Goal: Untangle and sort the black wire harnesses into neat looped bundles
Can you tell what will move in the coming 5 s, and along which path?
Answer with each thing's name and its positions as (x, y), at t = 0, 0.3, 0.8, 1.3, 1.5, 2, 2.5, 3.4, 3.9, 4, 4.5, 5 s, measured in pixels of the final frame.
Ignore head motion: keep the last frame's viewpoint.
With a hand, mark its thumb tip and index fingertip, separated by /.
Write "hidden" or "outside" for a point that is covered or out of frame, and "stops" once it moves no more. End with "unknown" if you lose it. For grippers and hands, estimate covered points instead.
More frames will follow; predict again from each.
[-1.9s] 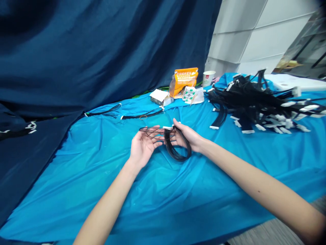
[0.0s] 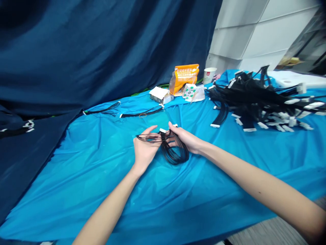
black wire harness with white connectors: (168, 145) (168, 146) (168, 145) (169, 142) (169, 141) (169, 141) (168, 141) (168, 140) (168, 141) (168, 141) (168, 140) (170, 135)
left hand: (164, 139)/(159, 127) (163, 139)/(156, 126) (161, 141)/(155, 125) (162, 135)/(157, 125) (156, 131)/(155, 123) (153, 128)/(154, 130) (161, 132)/(159, 130) (164, 133)/(159, 130) (160, 135)/(158, 127) (158, 135)/(157, 127) (156, 132)/(153, 124) (153, 127)/(154, 130)
right hand: (167, 124)/(163, 137) (167, 123)/(162, 137) (169, 122)/(162, 136) (172, 119)/(165, 133) (173, 118)/(166, 132) (173, 117)/(166, 131) (173, 118)/(167, 131) (173, 117)/(168, 131) (172, 118)/(167, 131) (172, 118)/(167, 132) (174, 117)/(166, 132) (178, 113)/(169, 126)

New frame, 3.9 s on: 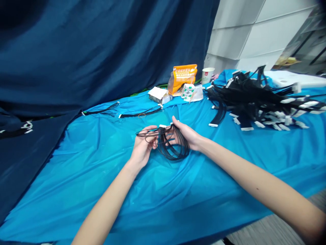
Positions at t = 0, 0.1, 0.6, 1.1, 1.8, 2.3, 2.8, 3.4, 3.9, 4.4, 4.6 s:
black wire harness with white connectors: (167, 141) (167, 141) (166, 139) (169, 134) (167, 138) stops
left hand: (158, 135)/(156, 127) (157, 135)/(155, 126) (154, 132)/(151, 124) (151, 127)/(152, 130) (152, 128)/(150, 117) (160, 133)/(153, 120) (160, 135)/(154, 124) (161, 133)/(157, 126) (158, 132)/(158, 130) (157, 130)/(157, 127) (160, 132)/(159, 128)
right hand: (171, 118)/(165, 131) (171, 118)/(165, 132) (172, 117)/(165, 132) (177, 113)/(167, 126) (173, 116)/(166, 129) (172, 117)/(165, 131) (172, 116)/(164, 131) (172, 118)/(165, 131) (172, 118)/(164, 131) (172, 117)/(165, 131) (173, 115)/(165, 129)

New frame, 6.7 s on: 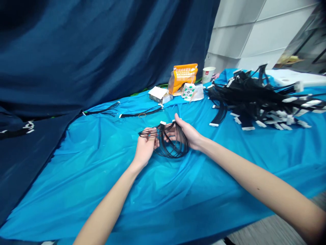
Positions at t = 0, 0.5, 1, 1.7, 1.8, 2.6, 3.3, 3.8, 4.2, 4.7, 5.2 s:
left hand: (158, 128)/(156, 132) (156, 126)/(153, 136) (158, 132)/(158, 124) (148, 127)/(146, 132) (147, 126)/(151, 133) (158, 133)/(151, 116) (158, 133)/(156, 122) (156, 134)/(157, 125) (156, 134)/(158, 127) (157, 135)/(158, 126) (156, 132)/(157, 127)
right hand: (173, 115)/(165, 128) (173, 116)/(164, 129) (174, 114)/(166, 126) (176, 113)/(167, 125) (176, 113)/(167, 125) (173, 115)/(162, 129) (174, 113)/(164, 129) (174, 113)/(165, 127) (176, 113)/(166, 126) stops

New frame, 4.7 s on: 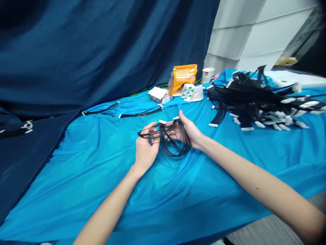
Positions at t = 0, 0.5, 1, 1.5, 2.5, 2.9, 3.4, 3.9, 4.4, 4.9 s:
black wire harness with white connectors: (167, 137) (166, 137) (166, 137) (166, 137) (168, 134) (171, 131) (168, 136) stops
left hand: (157, 135)/(158, 126) (155, 132)/(157, 127) (159, 133)/(158, 127) (158, 134)/(158, 127) (158, 134)/(157, 126) (152, 137)/(149, 122) (153, 127)/(153, 132) (161, 133)/(160, 130) (149, 124)/(164, 129) (160, 135)/(152, 117)
right hand: (179, 111)/(165, 125) (177, 112)/(164, 126) (178, 111)/(165, 126) (178, 112)/(165, 126) (179, 111)/(167, 123) (184, 110)/(170, 120) (178, 112)/(167, 124) (176, 113)/(166, 126) stops

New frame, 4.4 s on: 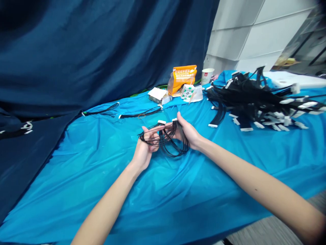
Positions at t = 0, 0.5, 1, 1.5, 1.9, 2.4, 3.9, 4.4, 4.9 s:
left hand: (149, 125)/(164, 129) (160, 135)/(151, 117) (160, 135)/(160, 130) (159, 136)/(161, 133) (159, 137)/(160, 135) (158, 137)/(157, 135) (159, 134)/(160, 136) (157, 134)/(158, 137) (160, 131)/(158, 132)

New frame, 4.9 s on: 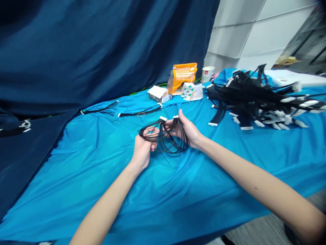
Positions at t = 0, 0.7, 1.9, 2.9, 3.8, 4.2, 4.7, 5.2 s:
left hand: (160, 130)/(158, 131) (151, 133)/(150, 124) (161, 133)/(161, 123) (160, 140)/(162, 127) (157, 133)/(157, 125) (161, 132)/(160, 124) (158, 129)/(158, 128) (153, 135)/(159, 129)
right hand: (178, 110)/(164, 122) (180, 108)/(165, 123) (177, 111)/(166, 125) (177, 111)/(165, 125) (178, 111)/(165, 125) (179, 110)/(167, 125) (178, 110)/(167, 125) (184, 106)/(170, 121)

